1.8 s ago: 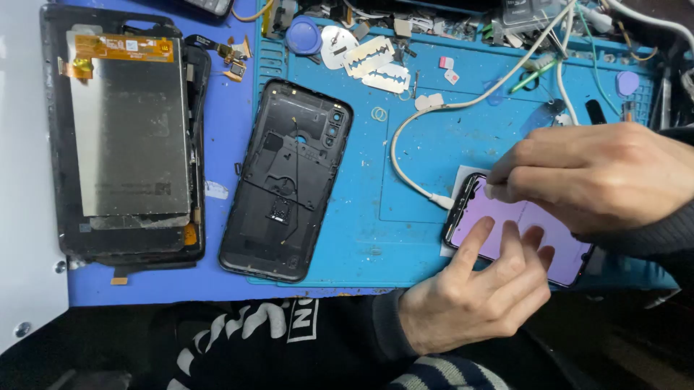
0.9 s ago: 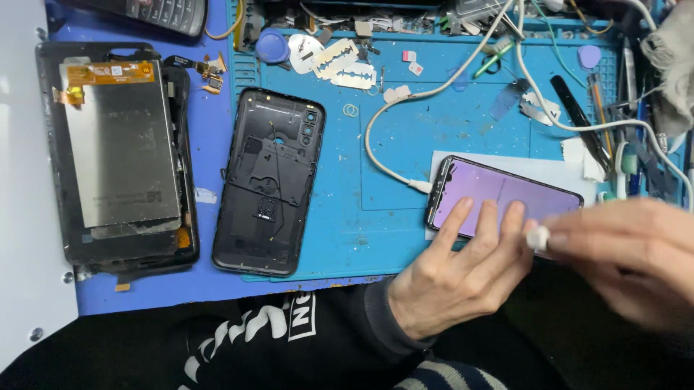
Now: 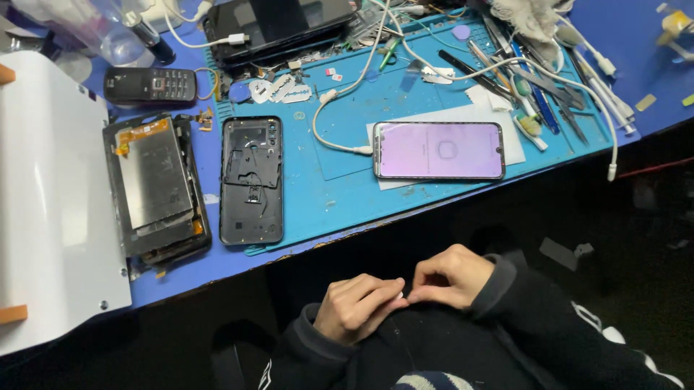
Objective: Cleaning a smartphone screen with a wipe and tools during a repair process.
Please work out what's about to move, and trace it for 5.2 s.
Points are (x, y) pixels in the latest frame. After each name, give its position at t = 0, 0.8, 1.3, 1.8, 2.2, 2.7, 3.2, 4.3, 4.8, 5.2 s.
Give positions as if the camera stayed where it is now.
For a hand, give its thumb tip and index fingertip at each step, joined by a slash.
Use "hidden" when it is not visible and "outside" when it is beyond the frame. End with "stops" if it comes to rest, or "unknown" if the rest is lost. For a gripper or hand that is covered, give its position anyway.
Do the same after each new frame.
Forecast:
green and white toothbrush: (526, 97) (526, 97) (522, 76) (465, 128) (389, 137) (393, 126) (442, 117) (513, 71) (506, 86) (506, 86)
left hand: (402, 300)/(401, 280) (351, 258)/(349, 247) (348, 255)/(347, 243) (356, 257)/(355, 245) (356, 257)/(356, 245) (348, 255)/(349, 245) (344, 254)/(346, 243) (355, 258)/(353, 244) stops
right hand: (414, 299)/(419, 292) (493, 93)/(510, 85) (515, 73)/(530, 64) (463, 128)/(466, 118) (386, 141)/(389, 132) (387, 127)/(401, 125) (432, 120)/(451, 127) (519, 81)/(530, 77) (411, 283)/(381, 261) (488, 311)/(464, 346)

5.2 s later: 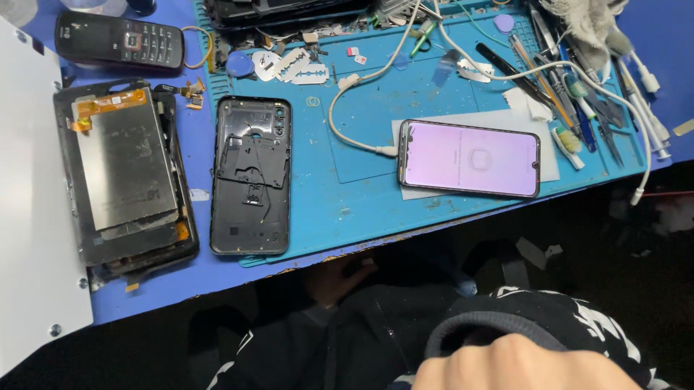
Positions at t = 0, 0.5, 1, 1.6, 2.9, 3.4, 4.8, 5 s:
small white wipe pad: hidden hidden hidden (443, 303) (591, 190) (440, 161) (408, 164) (413, 167)
left hand: (368, 270)/(365, 254) (363, 271)/(360, 256) (386, 277)/(388, 258) (427, 313)/(436, 299) (495, 223)/(511, 170) (468, 221)/(470, 183) (473, 226)/(457, 205) (473, 225)/(458, 207)
right hand: (633, 388)/outside (437, 296)/(449, 290) (402, 267)/(408, 254) (436, 309)/(442, 292) (599, 204)/(604, 170) (456, 161)/(442, 140) (425, 170)/(403, 155) (433, 173)/(408, 158)

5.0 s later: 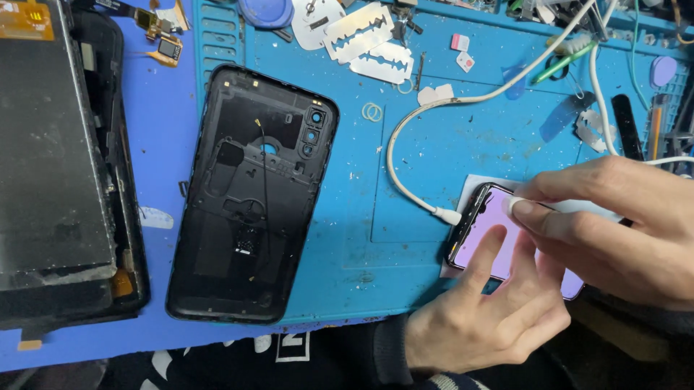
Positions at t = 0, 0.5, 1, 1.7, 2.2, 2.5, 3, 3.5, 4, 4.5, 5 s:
small white wipe pad: (512, 207) (496, 202) (506, 205) (507, 206) (496, 209) (498, 204) (507, 206) (496, 199) (506, 204) (489, 208) (499, 200)
left hand: (545, 310)/(534, 277) (542, 302)/(534, 270) (541, 299)/(530, 276) (541, 303)/(528, 285) (545, 304)/(533, 285) (541, 303)/(522, 288) (553, 293)/(537, 283) (560, 289)/(544, 276) (557, 293)/(543, 277) (549, 301)/(535, 282) (545, 300)/(530, 284)
right hand: (531, 224)/(520, 201) (538, 212)/(509, 188) (539, 212)/(517, 196) (548, 228)/(518, 199) (543, 226)/(520, 205) (553, 232)/(525, 205) (563, 234)/(540, 208) (561, 230)/(535, 205) (571, 236)/(534, 204) (559, 238)/(519, 203) (561, 228)/(523, 199)

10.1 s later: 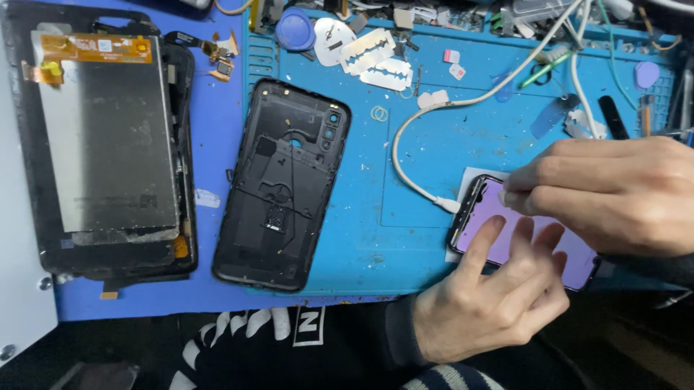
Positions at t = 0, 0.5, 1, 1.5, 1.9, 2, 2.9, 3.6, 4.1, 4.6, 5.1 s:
small white wipe pad: (504, 198) (492, 196) (495, 201) (514, 205) (511, 213) (516, 205) (491, 191) (494, 191) (485, 189) (498, 190) (483, 199)
left hand: (539, 286)/(530, 269) (545, 289)/(537, 267) (548, 290)/(536, 271) (542, 289)/(541, 259) (540, 293)/(532, 262) (542, 287)/(531, 261) (534, 293)/(524, 273) (535, 293)/(528, 269) stops
right hand: (555, 223)/(516, 195) (549, 225)/(513, 196) (555, 230)/(519, 200) (548, 223)/(525, 199) (562, 242)/(523, 208) (550, 224)/(524, 198) (537, 215)/(506, 186) (532, 208)/(507, 189) (528, 206)/(504, 185) (533, 202)/(510, 187) (531, 218)/(502, 195)

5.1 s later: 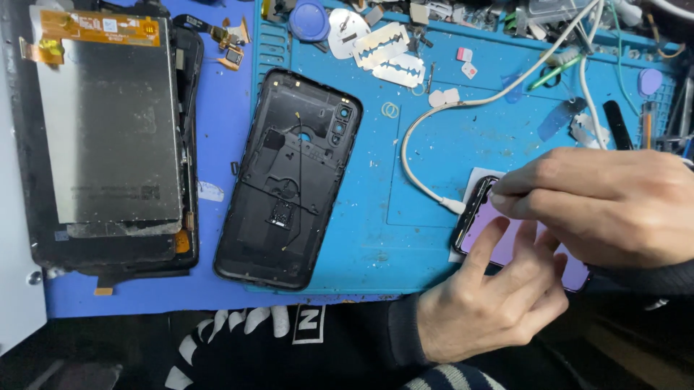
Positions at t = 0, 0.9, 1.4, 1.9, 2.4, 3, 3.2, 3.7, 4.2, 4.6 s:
small white wipe pad: (494, 198) (496, 194) (500, 191) (488, 198) (506, 197) (509, 197) (492, 194) (509, 197) (493, 196) (500, 196)
right hand: (542, 218)/(514, 195) (540, 212)/(510, 194) (540, 210)/(517, 191) (536, 222)/(508, 196) (552, 215)/(520, 193) (549, 212)/(522, 194) (546, 212)/(511, 192) (548, 216)/(521, 195) (557, 232)/(511, 198) (554, 230)/(512, 198)

